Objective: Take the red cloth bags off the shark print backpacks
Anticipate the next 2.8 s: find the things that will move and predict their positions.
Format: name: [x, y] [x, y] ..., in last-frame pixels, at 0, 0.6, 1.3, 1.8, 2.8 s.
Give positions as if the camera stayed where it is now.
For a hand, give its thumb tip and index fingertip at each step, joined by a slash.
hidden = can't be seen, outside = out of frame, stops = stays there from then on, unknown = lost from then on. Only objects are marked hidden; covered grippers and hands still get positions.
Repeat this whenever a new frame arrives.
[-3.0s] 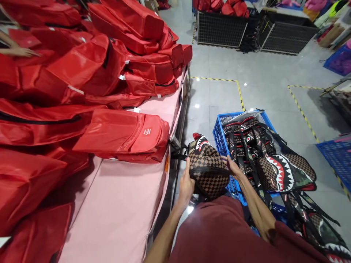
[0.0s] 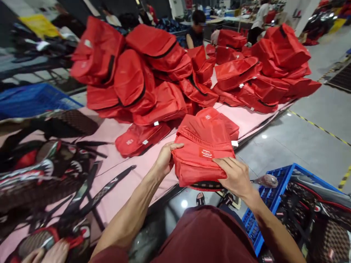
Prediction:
shark backpack with red cloth cover: [202, 155] [182, 161] [188, 155] [251, 192] [282, 168]
right hand: [219, 169]/[213, 158] [198, 147]/[205, 146] [191, 164]/[188, 149] [273, 208]/[268, 201] [278, 157]/[281, 169]

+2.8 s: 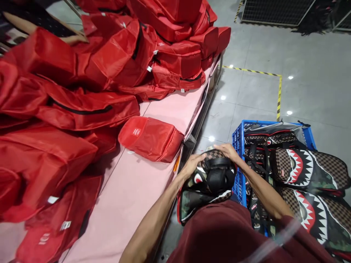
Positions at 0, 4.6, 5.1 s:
shark backpack with red cloth cover: [207, 183] [195, 185] [206, 178]
left hand: [208, 155]/[208, 163] [215, 201]/[207, 182] unknown

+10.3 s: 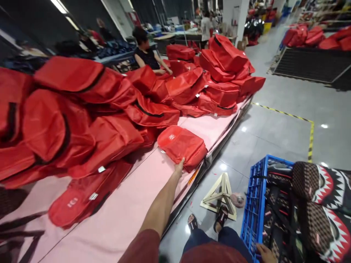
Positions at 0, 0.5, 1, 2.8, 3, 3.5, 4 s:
shark backpack with red cloth cover: hidden [175, 190] [142, 184] [142, 210] [188, 222] [233, 219] [229, 199]

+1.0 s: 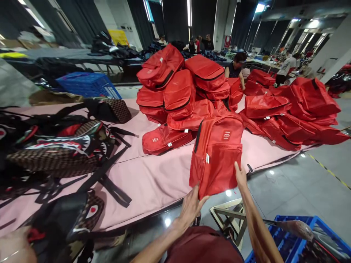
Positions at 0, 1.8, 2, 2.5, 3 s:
shark backpack with red cloth cover: [217, 155] [216, 172] [249, 206] [292, 235] [290, 217]
right hand: [237, 163]/[235, 162] [229, 182]/[232, 171] [273, 216]/[274, 205] outside/[327, 254] [316, 202]/[312, 214]

